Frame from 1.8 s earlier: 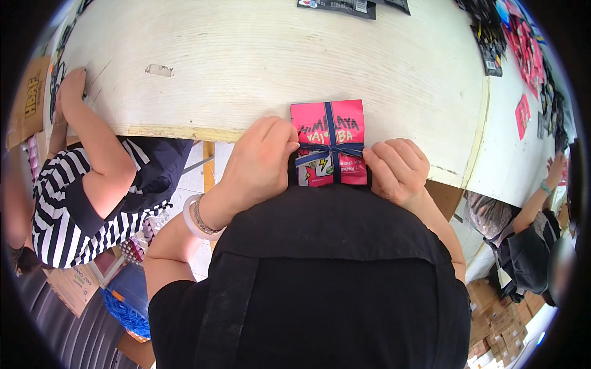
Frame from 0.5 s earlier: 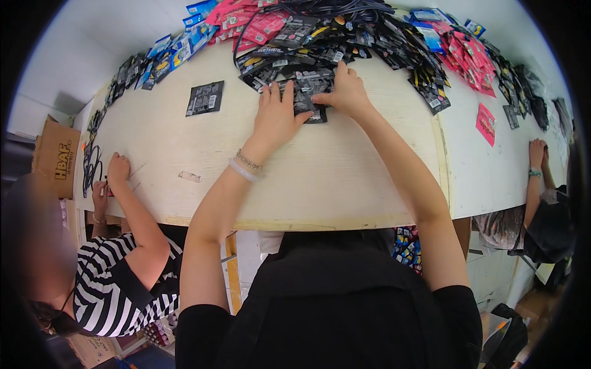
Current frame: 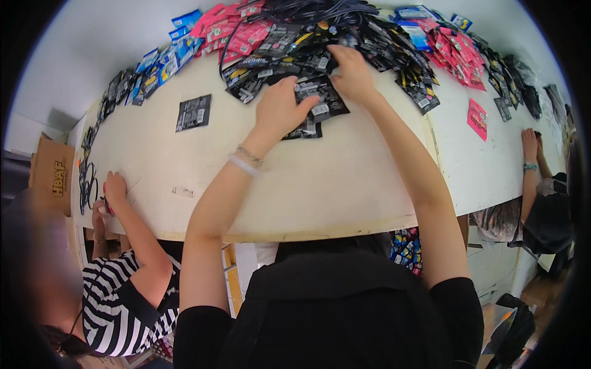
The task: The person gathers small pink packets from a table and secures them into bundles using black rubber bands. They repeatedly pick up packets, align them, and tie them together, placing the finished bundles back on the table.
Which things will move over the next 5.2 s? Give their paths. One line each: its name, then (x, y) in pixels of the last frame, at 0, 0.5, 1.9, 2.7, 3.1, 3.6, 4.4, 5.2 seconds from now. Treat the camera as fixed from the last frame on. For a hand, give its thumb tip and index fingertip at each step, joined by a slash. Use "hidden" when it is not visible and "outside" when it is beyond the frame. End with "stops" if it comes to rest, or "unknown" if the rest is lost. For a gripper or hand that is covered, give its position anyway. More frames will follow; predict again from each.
black Himalaya lemon packet: (321, 98) (303, 104) (249, 118) (293, 139) (274, 139) (335, 184) (336, 153) (333, 92)
black Himalaya salt packet: hidden (353, 46) (358, 68) (299, 125) (270, 103) (327, 178) hidden hidden
left hand: (317, 101)/(295, 80) (318, 112)/(302, 83) (260, 132)/(205, 89) (278, 142)/(252, 111) (267, 151)/(252, 125) (294, 184)/(291, 182) (268, 108)/(261, 107) (234, 49)/(243, 46)
right hand: (336, 72)/(328, 46) (359, 62)/(355, 32) (353, 79)/(366, 71) (298, 130)/(292, 119) (311, 138)/(296, 107) (312, 180)/(304, 134) (330, 166)/(324, 146) (329, 98)/(327, 83)

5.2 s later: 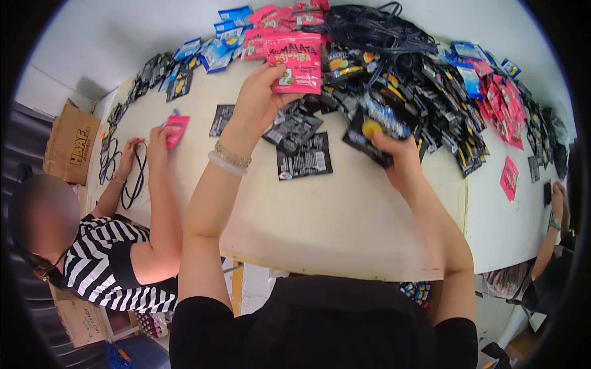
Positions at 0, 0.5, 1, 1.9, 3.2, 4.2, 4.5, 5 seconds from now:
black Himalaya lemon packet: (379, 129) (368, 157) (356, 185) (346, 218) (356, 208) (374, 191) hidden hidden
pink Himalaya packet: (294, 63) (355, 135) (353, 193) (345, 231) (370, 234) (374, 225) (404, 192) (360, 262)
blue candy packet: hidden (206, 59) (211, 47) (334, 268) hidden hidden hidden hidden
navy ribbon: hidden hidden hidden hidden (377, 52) (381, 50) (424, 120) (368, 253)
left hand: (284, 62)/(294, 61) (322, 138)/(322, 120) (211, 61)/(207, 61) (334, 240)/(314, 208) (376, 49)/(371, 43) (383, 44)/(377, 42) (420, 131)/(411, 136) (353, 286)/(343, 286)
right hand: (373, 135)/(374, 118) (339, 148)/(341, 123) (344, 200)/(339, 180) (341, 243)/(351, 181) (371, 244)/(367, 213) (376, 230)/(380, 207) (402, 196)/(405, 183) (359, 270)/(376, 247)

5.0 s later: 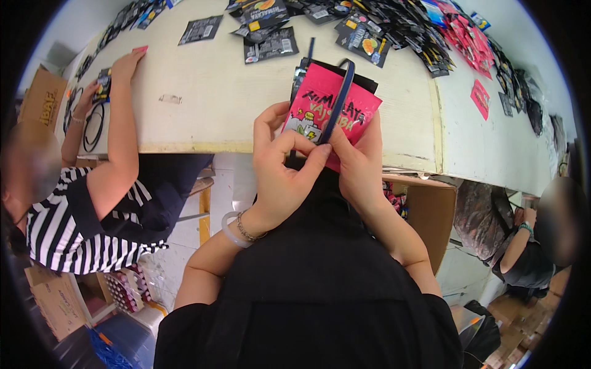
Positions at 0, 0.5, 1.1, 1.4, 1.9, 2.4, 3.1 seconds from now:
pink Himalaya packet: (331, 113) (290, 204) (319, 211) (371, 191) (431, 218) (442, 214) (379, 166)
navy ribbon: (338, 100) (282, 168) (317, 159) (356, 121) (346, 213) (363, 239) (394, 170)
left hand: (326, 147)/(314, 147) (294, 223)/(287, 192) (275, 165)/(278, 135) (322, 111)/(328, 103) (324, 146)/(337, 141) (362, 154)/(363, 148) (363, 190)/(362, 177)
right hand: (330, 120)/(346, 100) (300, 215)/(301, 180) (322, 219)/(315, 179) (374, 203)/(368, 143) (449, 239)/(408, 164) (449, 200)/(425, 174) (392, 168)/(388, 144)

